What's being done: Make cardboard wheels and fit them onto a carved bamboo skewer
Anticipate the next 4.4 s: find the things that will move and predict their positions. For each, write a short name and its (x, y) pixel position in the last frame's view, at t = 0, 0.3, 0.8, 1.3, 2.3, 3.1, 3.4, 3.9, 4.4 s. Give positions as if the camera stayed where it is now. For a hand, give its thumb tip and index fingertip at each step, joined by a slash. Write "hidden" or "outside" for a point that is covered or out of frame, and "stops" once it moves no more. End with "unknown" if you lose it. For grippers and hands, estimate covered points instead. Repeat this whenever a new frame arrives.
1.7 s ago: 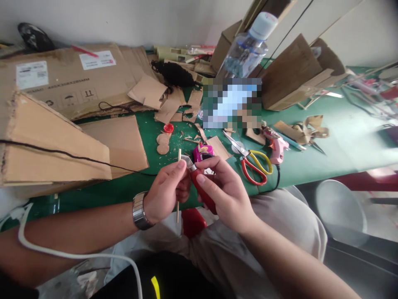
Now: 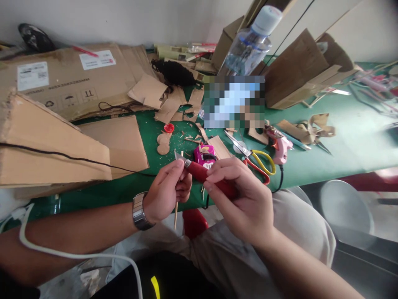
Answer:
left hand: (187, 156)/(180, 178) (184, 157)/(178, 179) (187, 161)/(183, 182) (187, 163)/(183, 183) (188, 160)/(180, 183) (186, 161)/(183, 182) (188, 162)/(182, 184) (187, 157)/(182, 177) (187, 157)/(199, 160)
right hand: (208, 181)/(208, 184) (203, 183)/(201, 171) (203, 179)/(196, 165) (198, 186)/(191, 166) (195, 184)/(191, 165) (195, 186)/(189, 166) (196, 185)/(190, 166) (196, 179)/(192, 165) (197, 179)/(194, 172)

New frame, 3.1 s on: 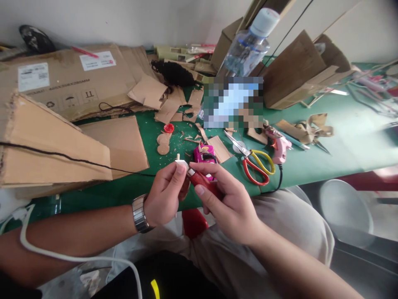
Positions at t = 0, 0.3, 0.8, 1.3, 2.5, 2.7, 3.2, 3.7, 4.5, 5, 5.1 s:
left hand: (186, 161)/(183, 182) (188, 162)/(182, 184) (187, 156)/(182, 176) (187, 157)/(199, 160) (186, 161)/(201, 160) (183, 158)/(196, 154) (185, 161)/(202, 160) (187, 159)/(203, 160) (187, 160)/(203, 161) (182, 156)/(199, 157) (183, 157)/(199, 158)
right hand: (195, 186)/(189, 166) (196, 184)/(190, 166) (196, 178)/(192, 165) (197, 179)/(194, 172) (198, 180)/(194, 173) (197, 180)/(192, 172) (197, 181)/(193, 176) (198, 180)/(193, 174) (198, 178)/(193, 172) stops

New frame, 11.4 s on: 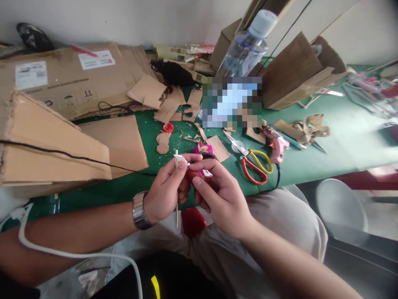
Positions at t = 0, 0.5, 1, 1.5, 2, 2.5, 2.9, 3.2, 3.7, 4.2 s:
red-handled craft knife: (195, 176) (196, 178) (196, 179) (199, 173) (224, 166) (219, 172) (233, 164) (223, 167) (222, 163) (238, 161)
bamboo skewer: (177, 190) (178, 192) (177, 193) (178, 192) (182, 198) (187, 201) (194, 209) (189, 195) (191, 185) (185, 212)
left hand: (186, 156)/(200, 159) (188, 160)/(204, 165) (187, 159)/(204, 164) (186, 156)/(193, 153) (196, 169)/(187, 188) (207, 183)/(198, 201) (213, 193)/(208, 216) (205, 175)/(200, 191) (206, 173)/(204, 178) (198, 177)/(200, 176)
right hand: (193, 175)/(191, 172) (195, 177)/(192, 173) (192, 180)/(189, 173) (197, 173)/(197, 165) (210, 168)/(207, 155) (199, 174)/(206, 165) (210, 165)/(217, 157) (204, 168)/(208, 161) (218, 161)/(216, 151) (234, 161)/(224, 149)

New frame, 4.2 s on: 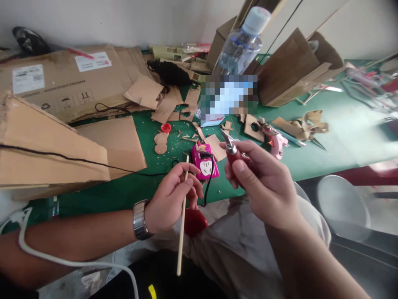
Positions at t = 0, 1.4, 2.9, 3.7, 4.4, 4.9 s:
red-handled craft knife: (234, 159) (210, 176) (202, 188) (203, 189) (202, 191) (201, 186)
bamboo skewer: (183, 212) (182, 210) (193, 231) (187, 232) (187, 233) (190, 235)
left hand: (196, 176)/(197, 176) (192, 189)/(189, 190) (197, 205)/(198, 211) (195, 209)/(194, 219) (196, 205)/(194, 222) (195, 215)/(195, 228)
right hand: (230, 159)/(221, 148) (210, 183)/(200, 174) (205, 196)/(194, 192) (204, 201)/(192, 190) (201, 203)/(189, 187) (200, 195)/(190, 180)

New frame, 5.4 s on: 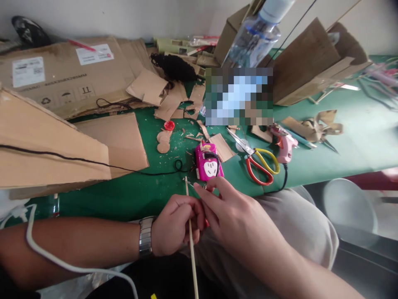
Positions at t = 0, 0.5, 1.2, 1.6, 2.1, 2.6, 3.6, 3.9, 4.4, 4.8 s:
left hand: (198, 215)/(199, 224) (199, 214)/(198, 226) (200, 212)/(199, 227) (200, 219)/(200, 231) (199, 215)/(199, 225) (199, 218)/(199, 229) (198, 217)/(198, 233) (199, 219)/(199, 231) (197, 219)/(199, 226) (198, 216)/(198, 231)
right hand: (206, 202)/(196, 191) (205, 205)/(193, 188) (201, 200)/(192, 187) (199, 198)/(190, 179) (205, 199)/(194, 186) (205, 203)/(198, 200) (201, 201)/(192, 185) (204, 197)/(193, 182) (204, 202)/(197, 199) (203, 203)/(195, 193)

